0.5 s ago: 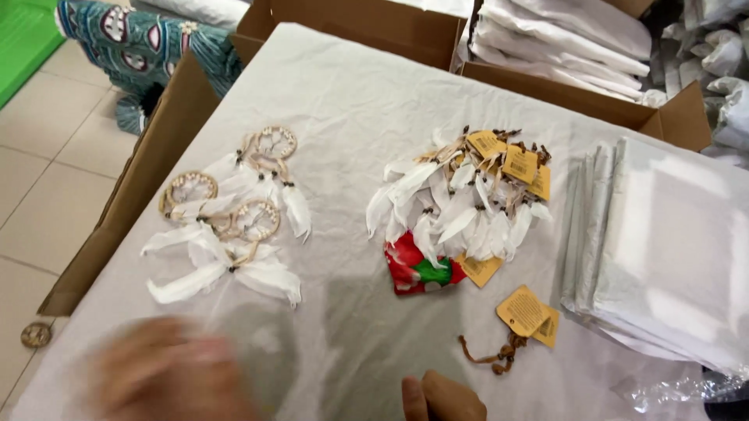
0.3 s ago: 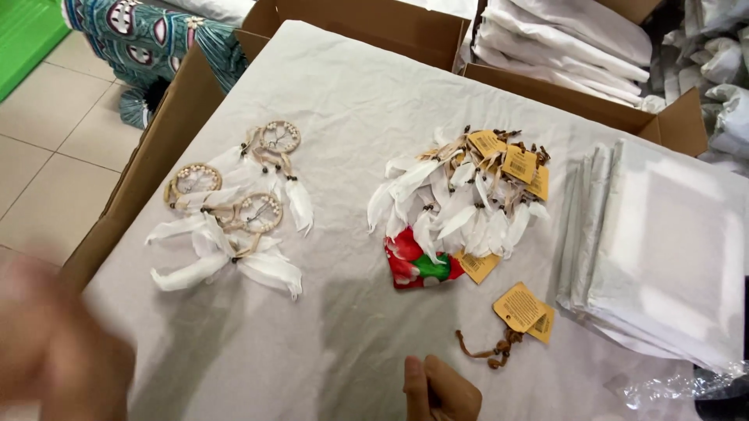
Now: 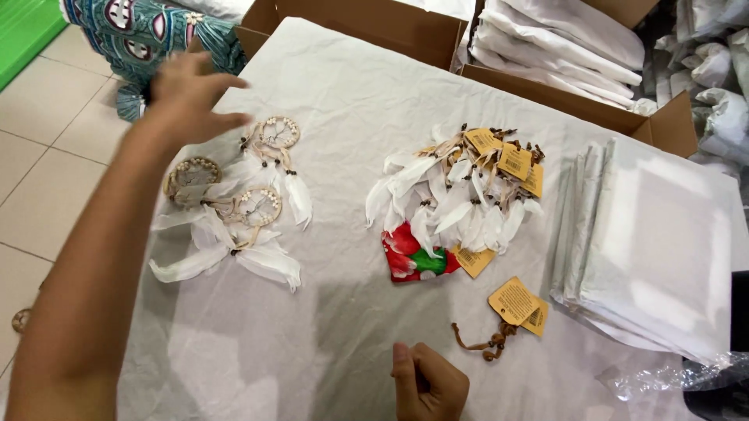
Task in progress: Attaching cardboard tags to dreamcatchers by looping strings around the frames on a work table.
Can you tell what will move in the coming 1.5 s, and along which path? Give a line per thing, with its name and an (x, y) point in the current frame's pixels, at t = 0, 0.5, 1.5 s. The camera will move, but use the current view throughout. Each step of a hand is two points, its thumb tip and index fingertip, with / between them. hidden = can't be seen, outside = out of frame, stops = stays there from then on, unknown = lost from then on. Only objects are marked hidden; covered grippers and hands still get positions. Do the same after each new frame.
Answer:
white-feathered dreamcatcher: (272, 158) (272, 152) (393, 352)
left hand: (249, 122)/(248, 84) (279, 139)/(275, 110) (391, 339)/(386, 327)
right hand: (400, 345)/(400, 385) (400, 343)/(395, 379) (364, 368)/(354, 381)

